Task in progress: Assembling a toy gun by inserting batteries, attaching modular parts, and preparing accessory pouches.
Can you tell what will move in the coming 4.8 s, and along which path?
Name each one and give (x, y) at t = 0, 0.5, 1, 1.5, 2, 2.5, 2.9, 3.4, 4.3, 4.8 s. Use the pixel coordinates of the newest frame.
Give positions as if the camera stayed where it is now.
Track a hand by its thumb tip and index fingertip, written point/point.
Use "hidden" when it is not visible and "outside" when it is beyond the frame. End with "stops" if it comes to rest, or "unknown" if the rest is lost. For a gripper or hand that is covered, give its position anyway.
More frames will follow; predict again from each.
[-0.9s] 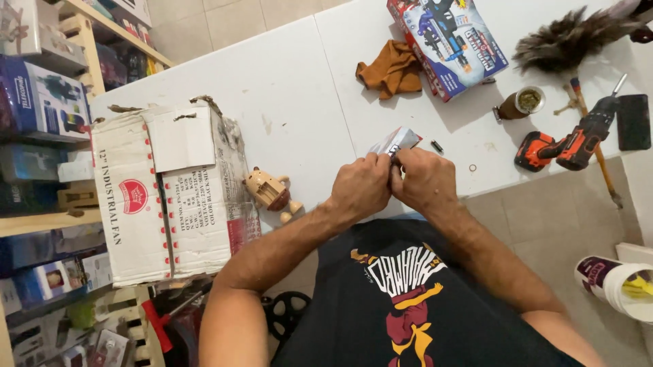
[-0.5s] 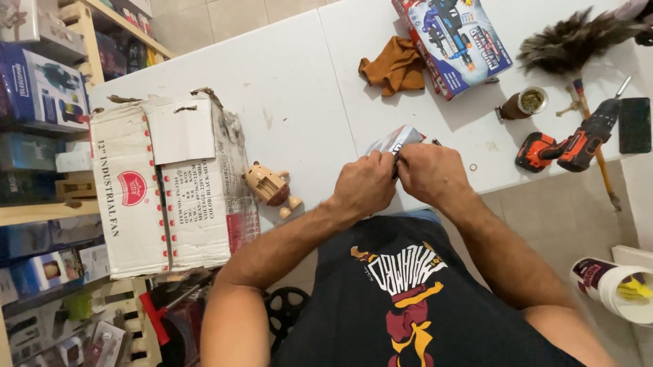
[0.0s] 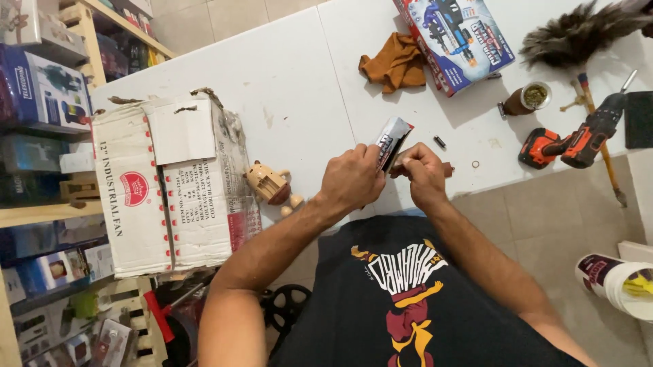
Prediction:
slim toy gun box: (389, 146) (380, 150) (375, 159) (373, 169) (385, 188) (384, 200) (393, 196) (390, 192) (393, 197) (411, 189)
left hand: (381, 170)/(374, 159) (369, 173)/(374, 148) (356, 174)/(374, 153) (360, 199)/(375, 176) (359, 222)/(390, 189) (365, 211)/(396, 175) (359, 226)/(375, 186) (352, 212)/(357, 187) (354, 187)/(353, 202) (381, 198)/(385, 187)
right hand: (402, 160)/(400, 165) (411, 197)/(409, 194) (439, 181)/(441, 185) (520, 192)/(525, 173) (393, 208)/(400, 158) (393, 219)/(384, 181) (408, 194)/(403, 175) (412, 189)/(405, 172) (431, 172)/(421, 172) (404, 204)/(412, 184)

